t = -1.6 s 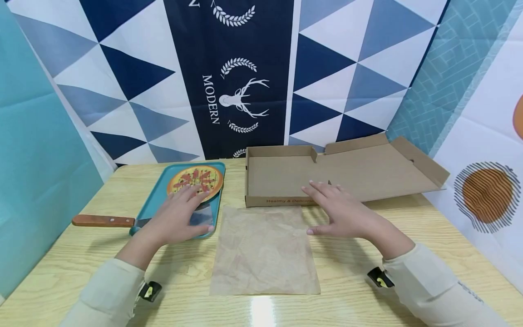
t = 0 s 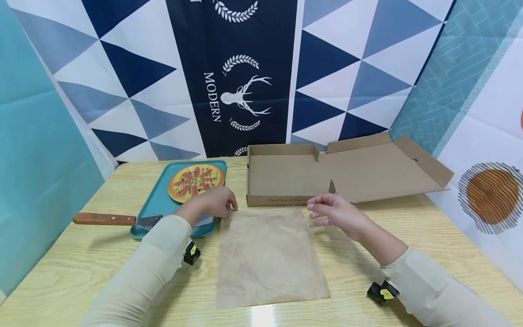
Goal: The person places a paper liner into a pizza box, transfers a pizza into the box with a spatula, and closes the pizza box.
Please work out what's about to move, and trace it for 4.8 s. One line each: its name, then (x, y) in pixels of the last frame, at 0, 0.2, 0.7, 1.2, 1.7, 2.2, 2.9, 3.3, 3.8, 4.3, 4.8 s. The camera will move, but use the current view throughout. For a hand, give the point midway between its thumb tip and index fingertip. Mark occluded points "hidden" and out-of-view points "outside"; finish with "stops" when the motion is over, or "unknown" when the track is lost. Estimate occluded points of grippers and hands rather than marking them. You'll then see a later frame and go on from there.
brown paper liner: (269, 253) (269, 253) (265, 248) (263, 244) (266, 236) (268, 228) (271, 217) (273, 209) (279, 198) (278, 185) (279, 180)
left hand: (242, 213) (239, 212) (236, 204) (234, 200) (234, 194) (234, 188) (235, 175) (236, 169) (226, 159) (241, 179) (243, 178)
right hand: (317, 206) (318, 204) (322, 196) (317, 203) (313, 213) (315, 211) (318, 203) (321, 197) (327, 189) (326, 182) (328, 177)

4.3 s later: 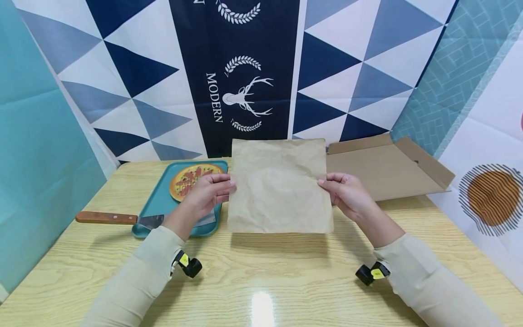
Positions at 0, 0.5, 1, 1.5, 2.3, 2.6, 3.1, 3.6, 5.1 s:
brown paper liner: (279, 185) (280, 180) (281, 170) (274, 162) (275, 155) (280, 154) (284, 158) (288, 164) (288, 175)
left hand: (242, 180) (244, 178) (247, 168) (245, 159) (250, 150) (255, 150) (261, 151) (266, 156) (263, 175)
right hand: (327, 182) (329, 178) (332, 169) (338, 171) (337, 183) stops

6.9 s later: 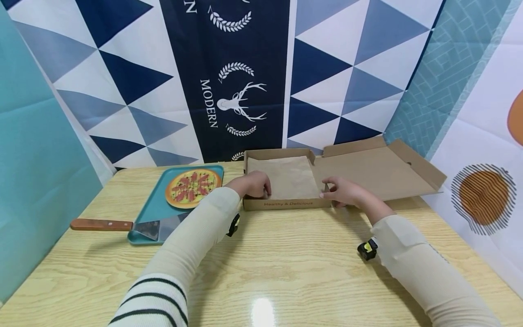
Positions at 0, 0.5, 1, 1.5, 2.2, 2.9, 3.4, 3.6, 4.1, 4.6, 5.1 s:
left hand: (275, 196) (278, 188) (282, 183) (269, 188) (238, 198) (205, 206) (186, 208) (183, 209) (168, 213) (148, 219) (118, 238)
right hand: (330, 188) (325, 184) (318, 177) (305, 182) (277, 198) (243, 217) (231, 215) (227, 212) (223, 211) (222, 215) (222, 216)

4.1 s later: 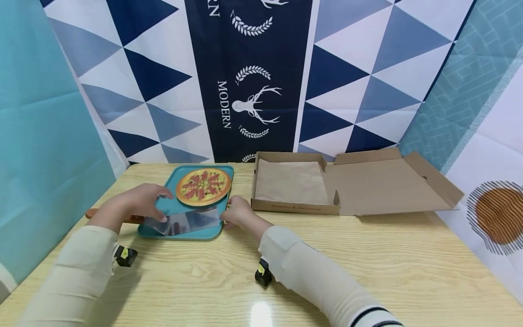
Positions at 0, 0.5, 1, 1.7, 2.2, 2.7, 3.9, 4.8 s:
metal spatula with wooden handle: (154, 223) (154, 223) (154, 223) (154, 226) (153, 225) (128, 232) (119, 223) (133, 220)
left hand: (179, 209) (159, 214) (129, 230) (140, 239) (139, 233) (113, 239) (102, 230) (118, 224)

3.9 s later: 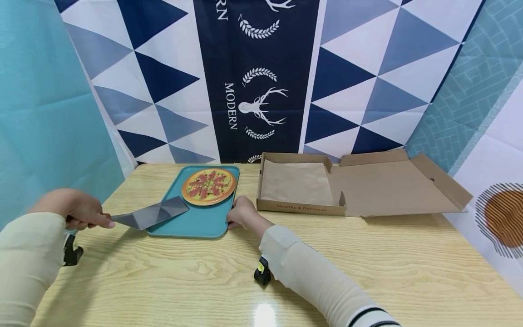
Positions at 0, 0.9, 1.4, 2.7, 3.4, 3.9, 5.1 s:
metal spatula with wooden handle: (131, 219) (145, 216) (148, 214) (165, 210) (167, 210) (176, 204) (192, 198)
left hand: (113, 226) (128, 221) (130, 217) (155, 218) (159, 216) (169, 208) (194, 205)

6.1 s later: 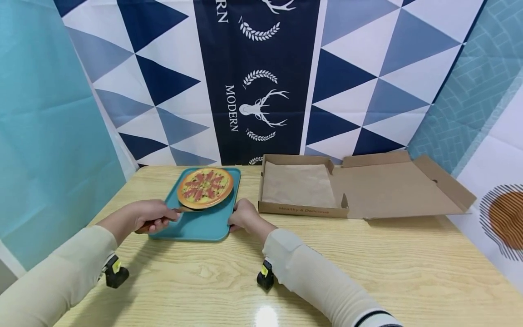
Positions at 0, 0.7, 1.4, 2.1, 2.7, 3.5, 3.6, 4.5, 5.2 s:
metal spatula with wooden handle: (183, 210) (178, 210) (190, 209) (211, 199) (238, 192) (258, 185) (261, 184) (265, 182) (265, 183)
small round pizza: (205, 187) (209, 189) (226, 191) (248, 183) (273, 181) (290, 179) (293, 178) (296, 183) (295, 183)
left hand: (187, 221) (173, 226) (179, 225) (197, 214) (225, 203) (252, 193) (255, 191) (261, 188) (262, 188)
right hand: (237, 220) (240, 228) (287, 214) (338, 202) (354, 199) (352, 200) stops

